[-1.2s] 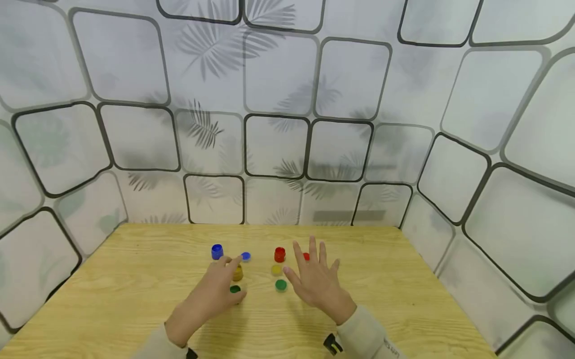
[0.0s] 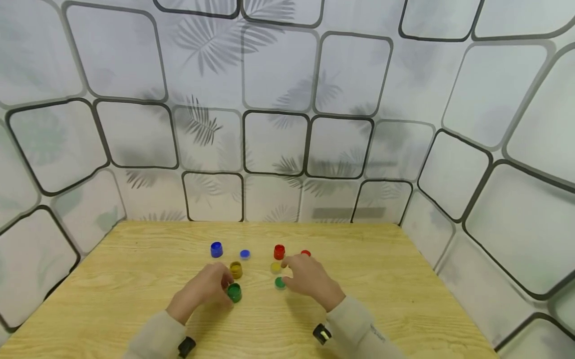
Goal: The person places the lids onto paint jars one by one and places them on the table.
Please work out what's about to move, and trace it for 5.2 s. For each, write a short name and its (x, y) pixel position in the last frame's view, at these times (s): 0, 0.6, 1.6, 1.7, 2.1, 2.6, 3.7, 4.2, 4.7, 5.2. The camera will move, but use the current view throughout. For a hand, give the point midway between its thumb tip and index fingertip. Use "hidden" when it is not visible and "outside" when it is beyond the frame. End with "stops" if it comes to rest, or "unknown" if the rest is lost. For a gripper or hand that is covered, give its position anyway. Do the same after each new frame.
green paint jar: (234, 293) (234, 292) (235, 293) (235, 292) (235, 291) (241, 284) (253, 286) stops
green jar lid: (280, 282) (280, 282) (278, 284) (278, 284) (278, 286) (284, 285) (268, 279) (264, 282) stops
left hand: (233, 293) (236, 294) (237, 295) (237, 295) (237, 294) (242, 289) (256, 292) stops
right hand: (282, 274) (276, 279) (274, 288) (274, 289) (277, 291) (281, 288) (263, 282) (259, 285) stops

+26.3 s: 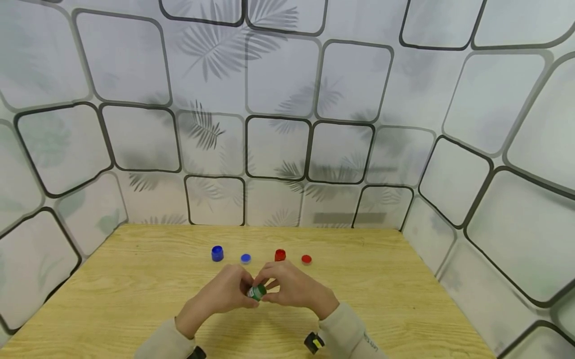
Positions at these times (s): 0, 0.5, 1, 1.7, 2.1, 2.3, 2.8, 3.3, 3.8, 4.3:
green paint jar: (254, 293) (255, 294) (253, 293) (250, 298) (251, 302) stops
green jar lid: (261, 290) (262, 291) (257, 291) (251, 295) (251, 298) stops
left hand: (259, 300) (259, 302) (255, 299) (250, 304) (251, 307) (250, 308) (244, 304) (228, 279) (235, 275) (237, 276)
right hand: (257, 294) (258, 295) (265, 282) (266, 281) (266, 281) (267, 282) (266, 282) (268, 282) (271, 280) (274, 280)

